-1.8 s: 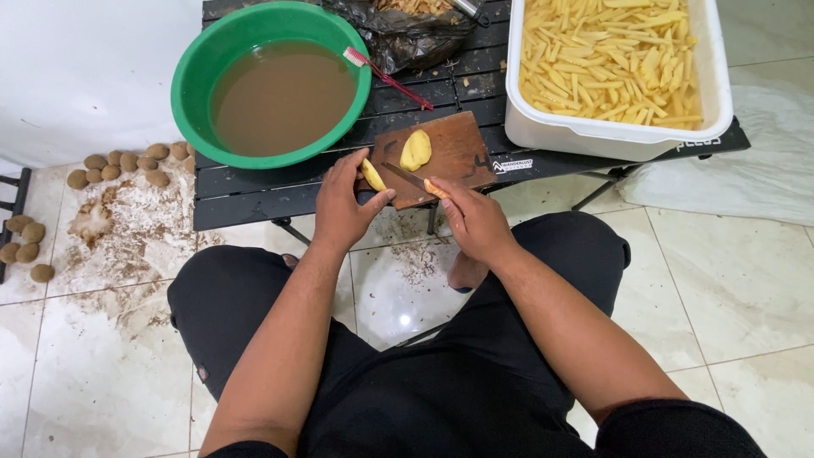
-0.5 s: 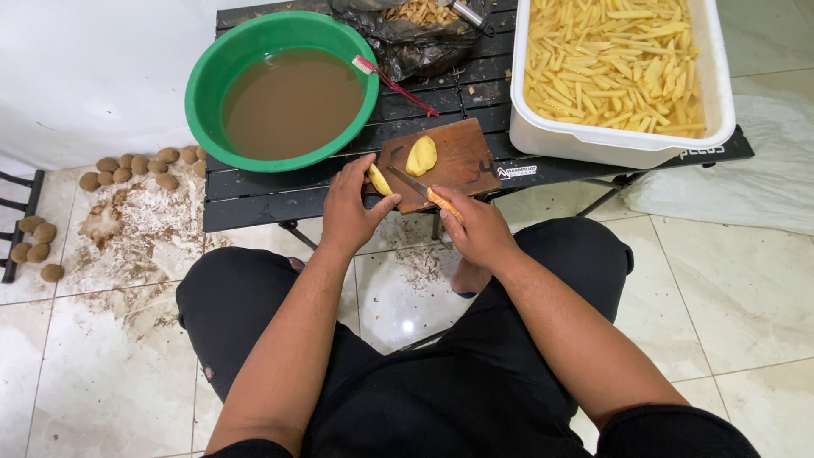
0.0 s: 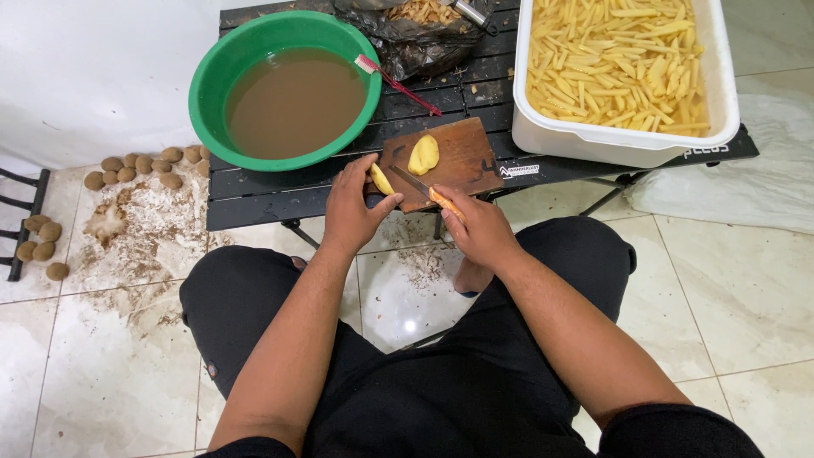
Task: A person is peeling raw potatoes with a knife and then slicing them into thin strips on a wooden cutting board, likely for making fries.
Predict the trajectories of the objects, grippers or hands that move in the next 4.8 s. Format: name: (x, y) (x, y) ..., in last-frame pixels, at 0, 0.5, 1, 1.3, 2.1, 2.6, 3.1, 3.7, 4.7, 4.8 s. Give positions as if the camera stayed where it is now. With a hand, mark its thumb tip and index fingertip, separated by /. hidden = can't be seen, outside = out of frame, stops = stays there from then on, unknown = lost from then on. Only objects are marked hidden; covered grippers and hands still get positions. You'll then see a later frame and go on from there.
orange-handled knife: (427, 191) (426, 191) (427, 191) (426, 186) (436, 175) (427, 184) stops
right hand: (445, 210)/(434, 186) (442, 210)/(433, 185) (444, 210)/(433, 186) (447, 209)/(438, 184) (456, 195)/(445, 167) (448, 198)/(435, 176) (446, 199)/(433, 178) (444, 199)/(433, 176) (447, 195)/(439, 167) (446, 195)/(438, 168)

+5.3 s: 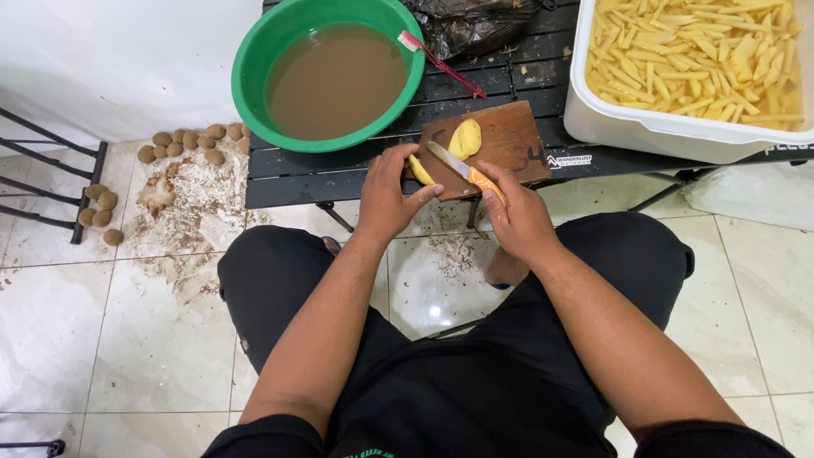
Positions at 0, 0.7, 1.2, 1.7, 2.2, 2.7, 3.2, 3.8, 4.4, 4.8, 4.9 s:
orange-handled knife: (467, 172) (490, 169) (469, 161) (473, 165) (479, 166) (472, 166) (459, 163) (467, 175) (468, 173) (481, 160) (493, 161)
peeled potato piece: (420, 170) (433, 160) (441, 160) (447, 159) (447, 159) (446, 158) (443, 159) (449, 162) (450, 160) (459, 143) (451, 127)
left hand: (442, 191)/(419, 149) (432, 168)/(441, 159) (441, 170)/(448, 159) (447, 172)/(453, 160) (447, 170)/(453, 159) (448, 172)/(457, 159) (446, 171)/(454, 158) (446, 177)/(455, 163) (448, 175)/(458, 154) (456, 155)/(466, 129) (458, 139)/(465, 113)
right hand: (484, 186)/(477, 159) (517, 182)/(503, 162) (505, 184)/(473, 159) (510, 190)/(475, 164) (518, 194)/(481, 165) (507, 189)/(472, 164) (490, 185)/(472, 173) (498, 202)/(469, 176) (493, 201)/(475, 180) (498, 186)/(484, 164) (514, 179)/(501, 155)

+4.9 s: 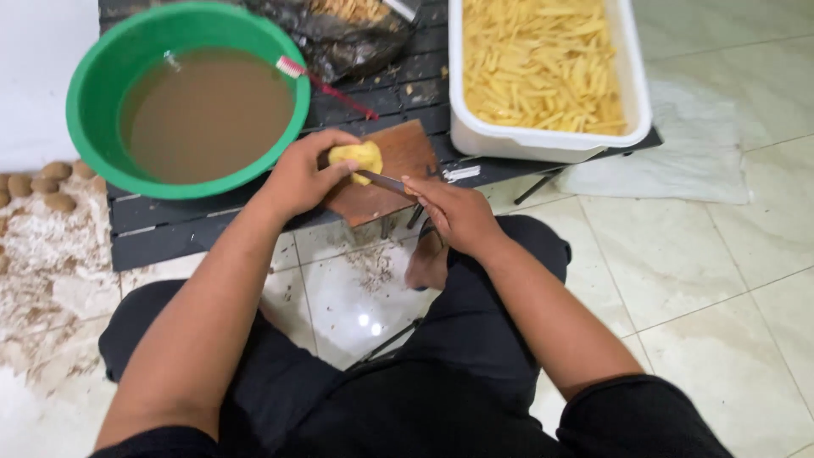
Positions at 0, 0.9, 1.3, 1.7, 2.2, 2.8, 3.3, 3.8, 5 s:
orange-handled knife: (397, 186) (411, 155) (389, 156) (363, 164) (371, 162) (369, 163) (367, 172) stops
peeled potato piece: (350, 156) (332, 166) (342, 186) stops
left hand: (359, 167)/(362, 141) (332, 167)/(321, 156) (347, 194)/(335, 166) (351, 199)/(330, 171) stops
right hand: (418, 201)/(403, 179) (434, 169)/(422, 150) (412, 166)/(400, 144) (387, 177)/(370, 155) (392, 170)/(380, 151) (390, 172)/(377, 156) (387, 178)/(373, 167) (383, 179)/(373, 166) (387, 180)/(381, 170)

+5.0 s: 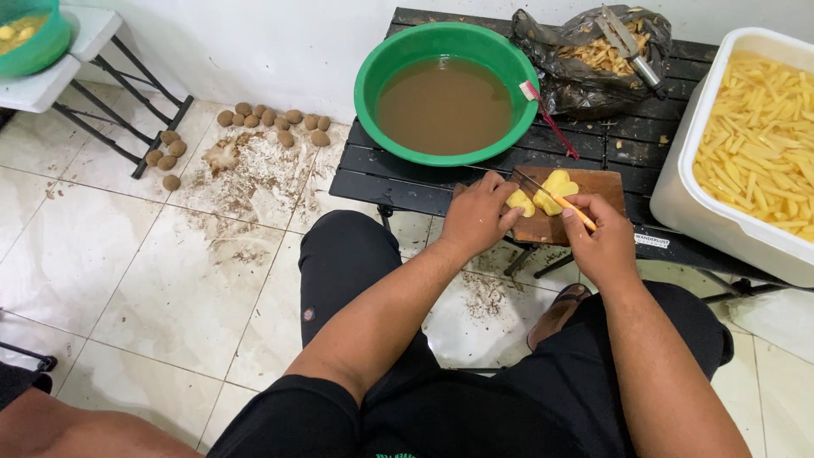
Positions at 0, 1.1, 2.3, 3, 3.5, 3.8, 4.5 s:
orange-handled knife: (555, 197) (571, 202) (539, 221) (541, 230) stops
right hand: (569, 211)/(566, 201) (588, 220)/(590, 207) (543, 255)/(544, 219) (544, 257)/(543, 218) stops

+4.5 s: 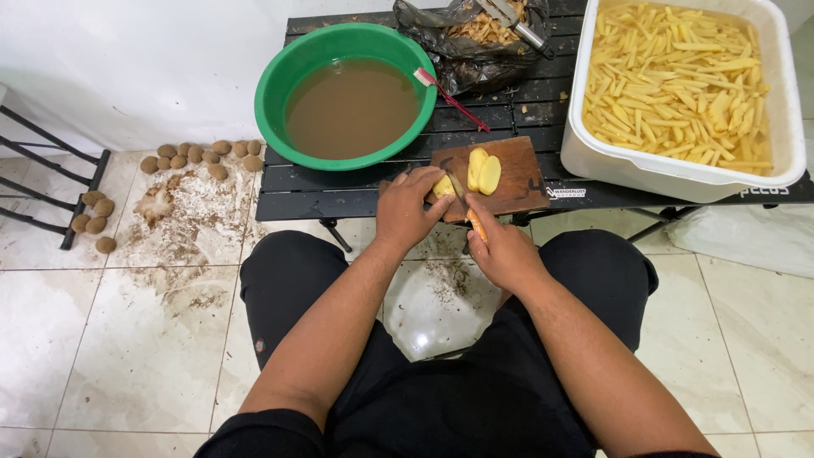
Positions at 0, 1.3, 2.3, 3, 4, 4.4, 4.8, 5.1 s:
orange-handled knife: (467, 207) (456, 199) (453, 199) (459, 196) (448, 196) stops
right hand: (473, 238)/(469, 201) (465, 243)/(460, 203) (459, 241)/(456, 202) (463, 243)/(465, 202) (451, 239)/(449, 198) (442, 244)/(447, 202) (453, 236)/(454, 200) (454, 236)/(455, 200)

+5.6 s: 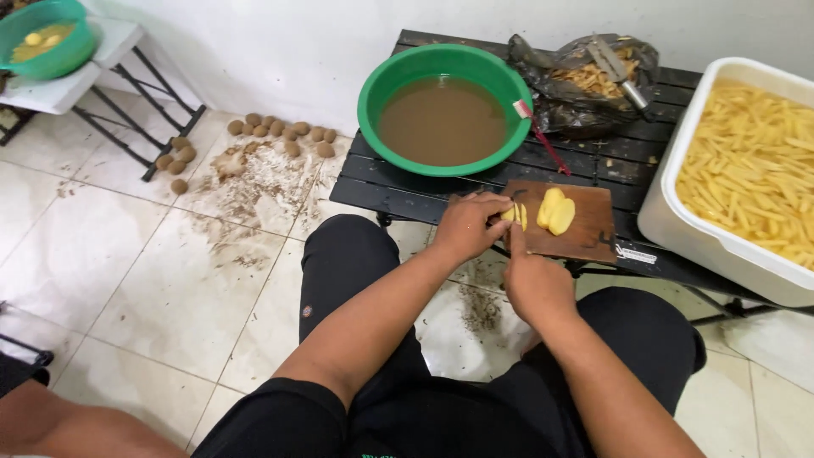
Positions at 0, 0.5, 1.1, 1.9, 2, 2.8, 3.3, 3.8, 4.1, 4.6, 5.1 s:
right hand: (512, 266)/(520, 227) (513, 270)/(523, 231) (511, 269)/(522, 230) (515, 264)/(525, 226) (516, 264)/(527, 228) (507, 273)/(518, 231) (500, 264)/(511, 230) (510, 265)/(518, 230) (516, 263)/(528, 228) (507, 271)/(517, 232) (513, 262)/(508, 264)

